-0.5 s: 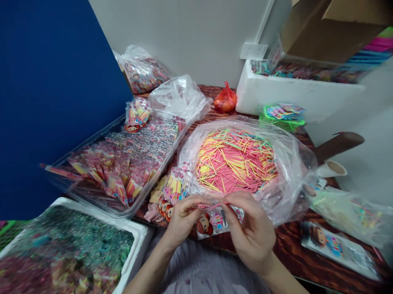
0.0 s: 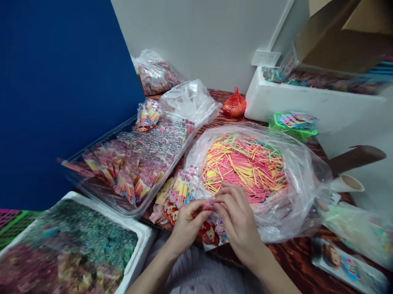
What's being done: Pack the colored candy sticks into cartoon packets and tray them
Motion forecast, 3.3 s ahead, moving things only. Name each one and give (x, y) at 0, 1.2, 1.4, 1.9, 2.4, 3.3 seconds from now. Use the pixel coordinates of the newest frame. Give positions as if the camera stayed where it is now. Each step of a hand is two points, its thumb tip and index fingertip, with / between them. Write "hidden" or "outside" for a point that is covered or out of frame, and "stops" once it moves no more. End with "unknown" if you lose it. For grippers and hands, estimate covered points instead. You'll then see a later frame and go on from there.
stack of filled cartoon candy packets: (179, 194) (180, 190) (183, 188) (184, 190) (183, 190) (190, 188)
left hand: (212, 210)/(214, 208) (190, 201)/(174, 173) (190, 196)/(175, 169) (190, 194)/(185, 181) (187, 201)/(172, 176) (197, 197)/(192, 180)
right hand: (218, 207)/(213, 205) (191, 175)/(189, 176) (198, 174)/(197, 170) (193, 188)/(194, 183) (186, 201)/(190, 176) (200, 190)/(200, 173)

